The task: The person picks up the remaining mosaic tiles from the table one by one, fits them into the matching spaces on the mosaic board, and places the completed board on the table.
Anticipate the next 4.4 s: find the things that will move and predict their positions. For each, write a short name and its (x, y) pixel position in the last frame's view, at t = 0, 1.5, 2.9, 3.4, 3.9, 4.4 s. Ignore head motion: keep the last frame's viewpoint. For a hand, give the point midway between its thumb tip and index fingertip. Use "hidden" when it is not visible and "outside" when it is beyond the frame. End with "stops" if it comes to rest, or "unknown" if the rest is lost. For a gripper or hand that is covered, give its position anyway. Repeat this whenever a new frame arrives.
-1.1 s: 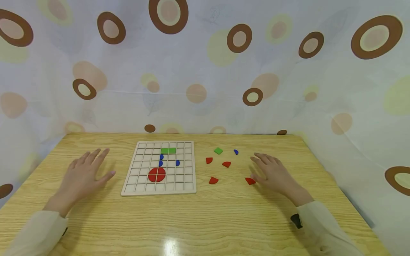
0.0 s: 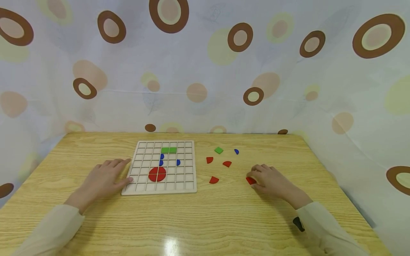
red quarter-circle tile: (251, 181) (251, 180) (241, 172) (227, 169) (209, 169) (193, 168)
right hand: (252, 179) (252, 179) (242, 171) (230, 169) (213, 169) (199, 168)

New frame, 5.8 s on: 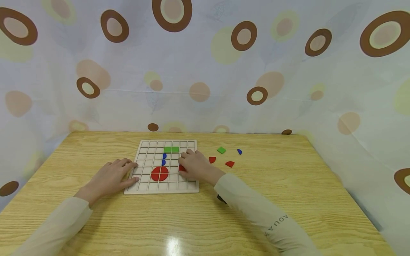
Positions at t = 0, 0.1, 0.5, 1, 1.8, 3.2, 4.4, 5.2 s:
right hand: (186, 167) (186, 167) (187, 167) (188, 168) (190, 168) (218, 175) (220, 179) (221, 179)

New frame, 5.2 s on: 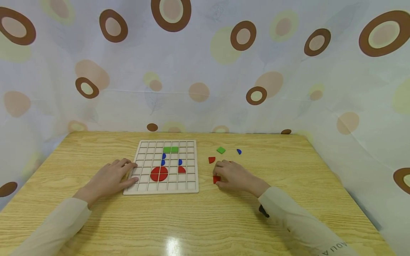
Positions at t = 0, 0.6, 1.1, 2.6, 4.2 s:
red quarter-circle tile: (217, 179) (214, 177) (205, 176) (182, 176) (181, 176)
right hand: (220, 179) (218, 176) (209, 174) (186, 175) (186, 175)

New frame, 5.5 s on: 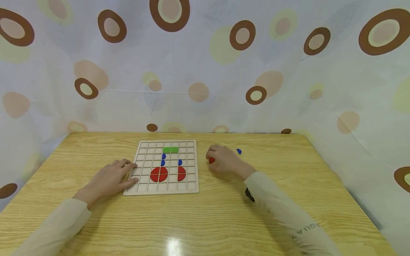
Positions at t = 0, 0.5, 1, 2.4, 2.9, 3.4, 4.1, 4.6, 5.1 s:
red quarter-circle tile: (211, 160) (211, 160) (211, 160) (212, 161) (212, 161) (211, 161) (210, 160) (202, 162) (191, 167)
right hand: (213, 162) (217, 159) (216, 159) (216, 159) (216, 159) (217, 161) (215, 160) (208, 163) (198, 167)

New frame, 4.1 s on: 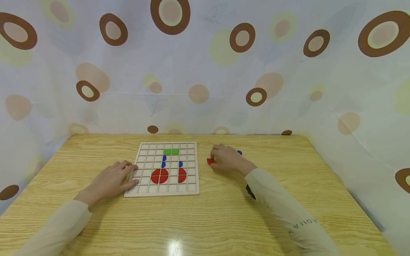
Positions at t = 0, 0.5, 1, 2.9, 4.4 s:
red quarter-circle tile: (210, 161) (202, 163) (192, 169) (175, 178) (174, 179)
right hand: (216, 162) (209, 164) (199, 169) (182, 177) (182, 176)

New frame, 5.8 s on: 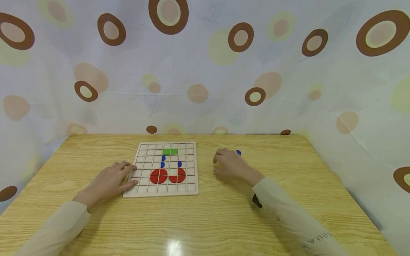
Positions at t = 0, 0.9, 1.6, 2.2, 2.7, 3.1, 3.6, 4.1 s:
red quarter-circle tile: hidden (229, 165) (229, 165) (228, 165) (225, 164) (219, 164) (205, 166) (190, 170)
right hand: (218, 166) (233, 165) (233, 165) (232, 164) (230, 163) (223, 164) (211, 166) (195, 169)

